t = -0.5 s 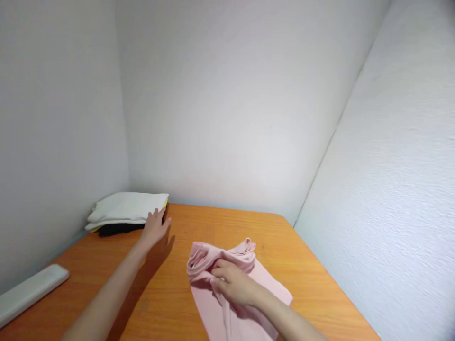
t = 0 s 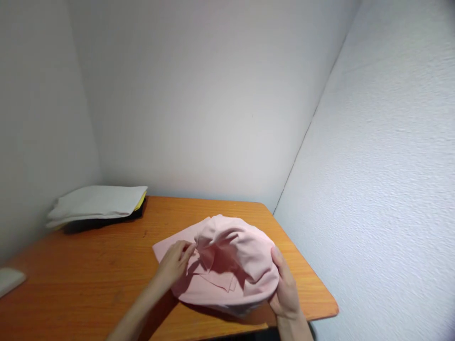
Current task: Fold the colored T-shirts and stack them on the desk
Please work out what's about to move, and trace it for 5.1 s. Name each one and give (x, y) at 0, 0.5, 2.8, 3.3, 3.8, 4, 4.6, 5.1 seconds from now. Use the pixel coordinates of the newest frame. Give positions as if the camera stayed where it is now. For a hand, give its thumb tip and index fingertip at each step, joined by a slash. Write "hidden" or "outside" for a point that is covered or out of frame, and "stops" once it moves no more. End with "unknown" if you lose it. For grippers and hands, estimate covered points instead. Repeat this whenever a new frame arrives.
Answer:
pink T-shirt: (224, 262) (210, 278) hidden outside (213, 291) (205, 273) (201, 260) (201, 260)
left hand: (197, 250)/(198, 252) (206, 296)/(208, 287) unknown
right hand: (269, 252)/(254, 248) outside/(225, 313) unknown

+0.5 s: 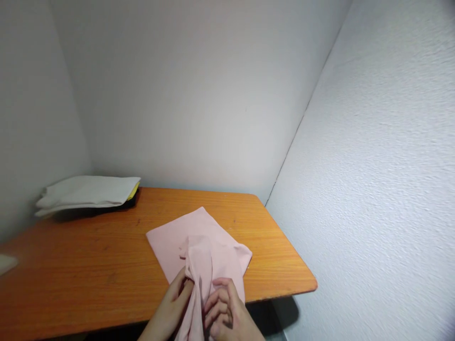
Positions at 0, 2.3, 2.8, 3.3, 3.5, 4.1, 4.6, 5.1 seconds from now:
pink T-shirt: (203, 263) hidden outside (206, 274) (198, 259) (195, 249) stops

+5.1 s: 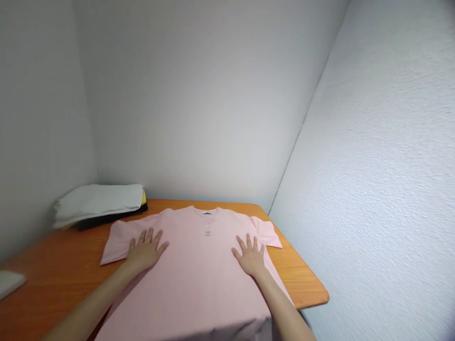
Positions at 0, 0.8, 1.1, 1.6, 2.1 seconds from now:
left hand: (166, 245)/(161, 232) (173, 233)/(167, 223) (198, 228)/(196, 219) unknown
right hand: (233, 250)/(238, 238) (231, 236)/(238, 228) (212, 225)/(213, 217) (219, 216)/(221, 210) (225, 229)/(228, 219)

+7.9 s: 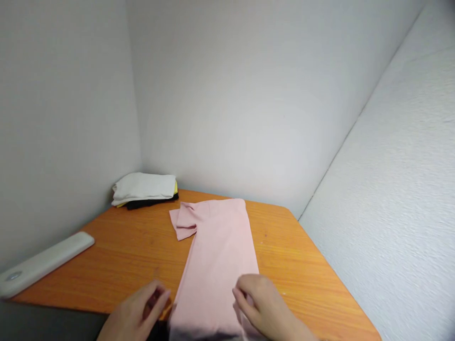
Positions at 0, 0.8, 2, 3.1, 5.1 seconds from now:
pink T-shirt: (217, 265) (219, 244) (228, 238) (228, 238) (229, 293)
right hand: (235, 295)/(239, 306) (205, 228)/(213, 216) (206, 265)/(202, 250) (256, 294)/(252, 270) (302, 316)/(291, 329)

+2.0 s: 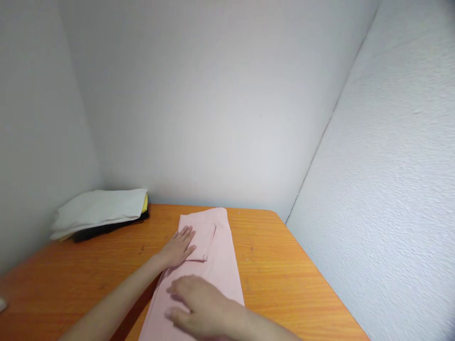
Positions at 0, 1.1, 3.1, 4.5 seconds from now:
pink T-shirt: (203, 270) (203, 270) outside (298, 300)
left hand: (195, 248)/(195, 233) (192, 273)/(194, 251) outside (277, 300)/(266, 268)
right hand: (167, 322)/(167, 294) outside/(235, 307) outside (337, 298)/(334, 290)

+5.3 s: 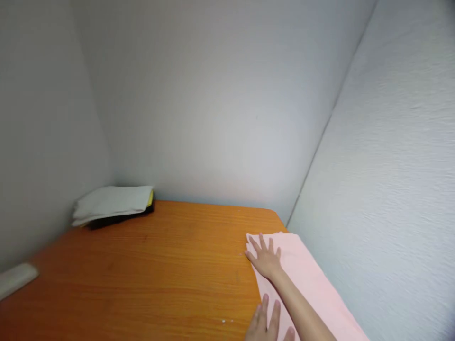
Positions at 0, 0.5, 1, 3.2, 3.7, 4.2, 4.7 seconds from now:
white T-shirt: (114, 201) (114, 201) (113, 203) (191, 259) (191, 259) (197, 257) (188, 273)
left hand: outside/(281, 314) (151, 222)/(151, 209) (133, 203)/(135, 206) unknown

